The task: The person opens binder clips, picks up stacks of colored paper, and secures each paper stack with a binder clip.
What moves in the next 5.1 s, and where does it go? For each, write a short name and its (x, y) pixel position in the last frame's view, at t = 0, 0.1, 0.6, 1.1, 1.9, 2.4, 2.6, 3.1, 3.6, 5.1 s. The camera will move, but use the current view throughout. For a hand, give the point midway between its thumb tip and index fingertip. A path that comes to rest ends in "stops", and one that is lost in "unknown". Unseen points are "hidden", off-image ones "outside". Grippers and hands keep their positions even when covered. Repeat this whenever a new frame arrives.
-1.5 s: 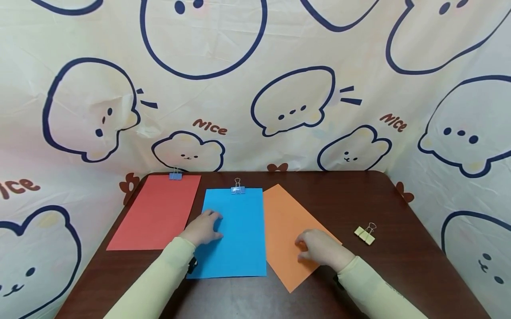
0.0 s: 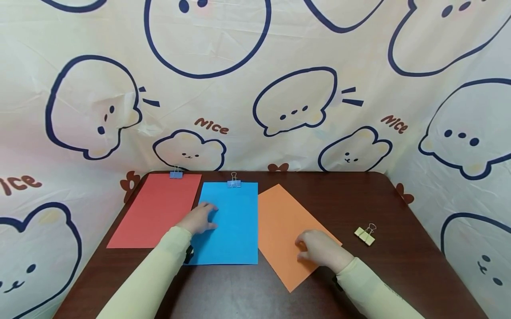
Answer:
blue paper stack with blue clip: (226, 222) (226, 222) (225, 221) (226, 221) (222, 213) stops
orange paper stack: (291, 232) (291, 232) (291, 232) (291, 232) (291, 232) (291, 232) (291, 232) (290, 232) (289, 236) (289, 244)
right hand: (292, 252) (292, 252) (292, 252) (292, 251) (292, 251) (292, 250) (291, 251) (292, 251) (291, 257) (289, 271)

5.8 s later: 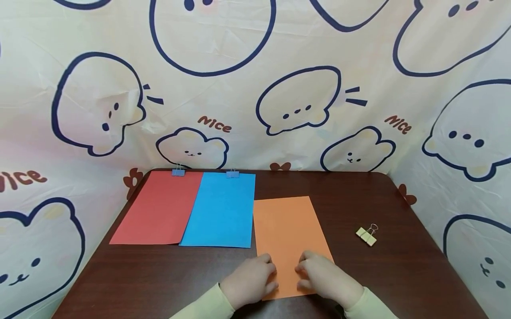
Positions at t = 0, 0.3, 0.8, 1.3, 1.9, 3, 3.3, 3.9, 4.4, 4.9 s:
right hand: (292, 283) (294, 291) (297, 293) (292, 290) (291, 290) (349, 217) (356, 213) (354, 218) (353, 219) (360, 227)

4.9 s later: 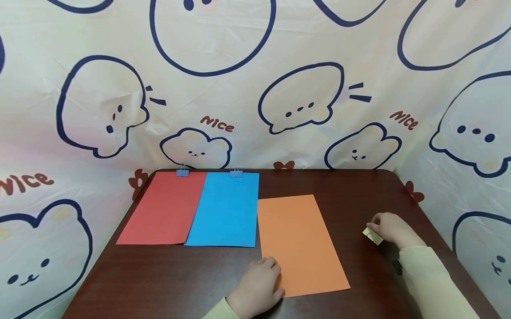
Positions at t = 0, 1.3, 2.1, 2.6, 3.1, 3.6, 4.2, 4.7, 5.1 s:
yellow binder clip: (373, 235) (351, 231) (340, 233) stops
left hand: (277, 283) (276, 283) (275, 280) (275, 280) (275, 280) (273, 274) (264, 248) (266, 218) (268, 211)
right hand: (366, 225) (347, 228) (339, 239) (335, 231) (335, 236) stops

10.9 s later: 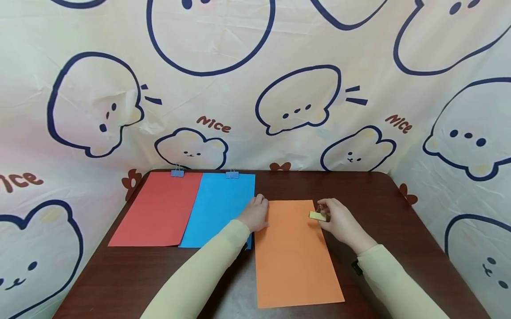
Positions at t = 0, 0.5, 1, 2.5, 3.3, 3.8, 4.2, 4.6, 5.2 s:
yellow binder clip: (318, 215) (302, 206) (296, 200) (285, 199) (285, 203) stops
right hand: (313, 213) (298, 204) (291, 198) (280, 195) (281, 199) (281, 198) (281, 196) (280, 196) (285, 242)

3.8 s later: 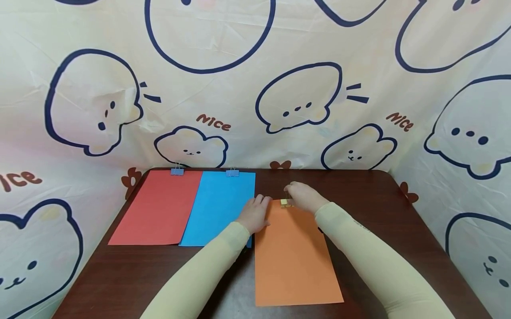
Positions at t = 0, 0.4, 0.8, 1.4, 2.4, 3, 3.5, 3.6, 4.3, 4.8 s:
orange paper stack: (292, 249) (292, 248) (291, 248) (292, 249) (293, 249) (292, 246) (291, 230) (290, 228) (287, 213) (285, 209)
yellow binder clip: (286, 203) (286, 202) (286, 202) (288, 203) (288, 203) (289, 200) (289, 190) (289, 188) (287, 178) (285, 175)
left hand: (267, 211) (267, 211) (267, 210) (267, 212) (262, 221) (246, 234) stops
right hand: (281, 197) (281, 195) (280, 195) (285, 241) (286, 284) (284, 275) (282, 257) (282, 254) (279, 236) (278, 230)

